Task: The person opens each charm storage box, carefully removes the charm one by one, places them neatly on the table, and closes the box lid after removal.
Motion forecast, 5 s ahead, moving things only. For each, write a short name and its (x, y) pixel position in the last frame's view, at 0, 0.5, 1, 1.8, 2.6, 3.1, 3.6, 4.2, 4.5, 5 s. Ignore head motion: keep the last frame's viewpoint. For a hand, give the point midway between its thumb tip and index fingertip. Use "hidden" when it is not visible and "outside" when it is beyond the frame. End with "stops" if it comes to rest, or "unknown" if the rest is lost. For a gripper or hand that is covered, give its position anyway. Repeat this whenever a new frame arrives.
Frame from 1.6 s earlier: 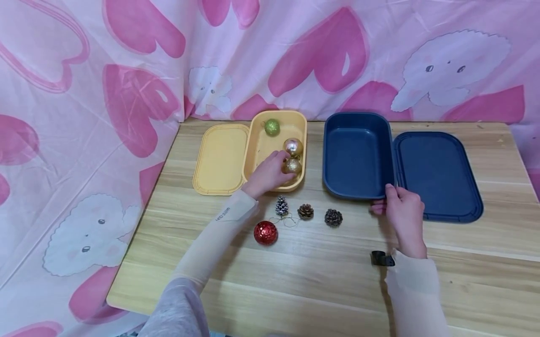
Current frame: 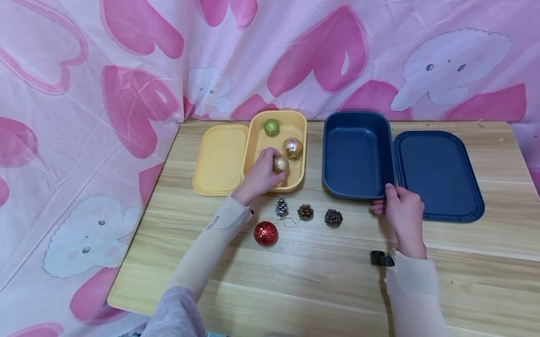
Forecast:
small glittery gold ball ornament: (280, 165) (277, 165) (274, 166) (274, 172) (276, 183) (279, 194) (285, 206) (289, 220) (289, 228) (290, 233)
left hand: (283, 166) (280, 166) (277, 167) (277, 174) (278, 185) (282, 197) (288, 208) (290, 224) (292, 231) (293, 235)

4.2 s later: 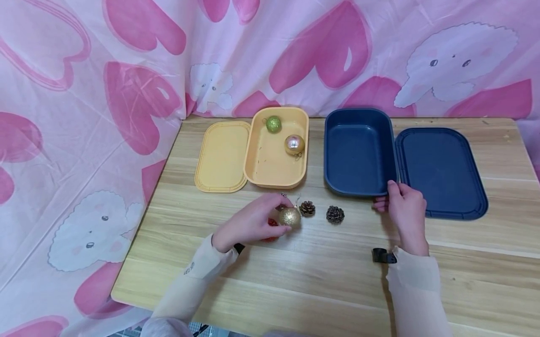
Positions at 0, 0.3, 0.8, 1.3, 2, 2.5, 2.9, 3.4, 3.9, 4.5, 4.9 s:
small glittery gold ball ornament: (290, 217) (290, 225) (291, 229) (293, 233) (294, 236) (294, 237) (295, 237) (297, 237) (299, 236) stops
left hand: (291, 221) (293, 228) (294, 232) (296, 236) (297, 240) (298, 241) (299, 241) (299, 241) (303, 239) (300, 236) (299, 231)

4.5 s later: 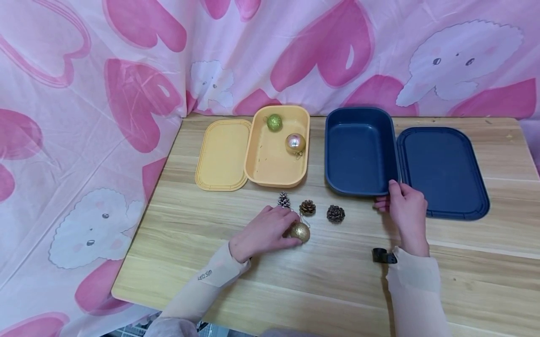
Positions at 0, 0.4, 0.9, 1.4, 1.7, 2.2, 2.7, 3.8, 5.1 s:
left hand: (301, 235) (299, 230) (296, 222) (288, 209) (284, 199) (282, 177) (285, 158) (295, 145) (299, 146)

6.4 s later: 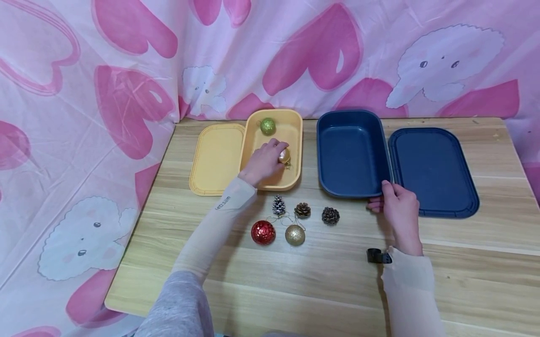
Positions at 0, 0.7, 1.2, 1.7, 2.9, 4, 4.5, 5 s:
large shiny gold ball ornament: (282, 155) (278, 157) (275, 156) (272, 156) (269, 157) (274, 163) (277, 168) (280, 175)
left hand: (286, 154) (279, 156) (276, 157) (278, 155) (275, 156) (279, 161) (283, 167) (284, 173)

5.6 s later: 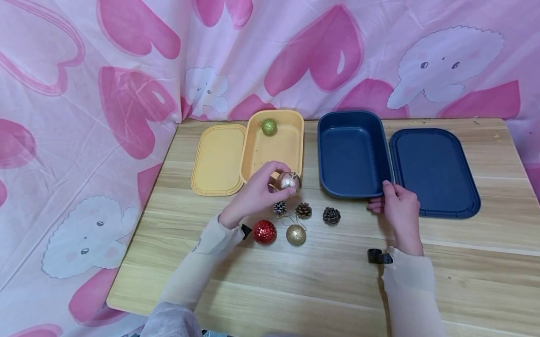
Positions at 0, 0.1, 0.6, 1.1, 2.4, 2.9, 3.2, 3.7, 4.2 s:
large shiny gold ball ornament: (289, 183) (291, 185) (298, 192) (302, 197) (316, 225) (320, 233) (322, 237) stops
left hand: (293, 183) (295, 185) (304, 192) (307, 199) (318, 228) (321, 238) (322, 241) (323, 244) (324, 245)

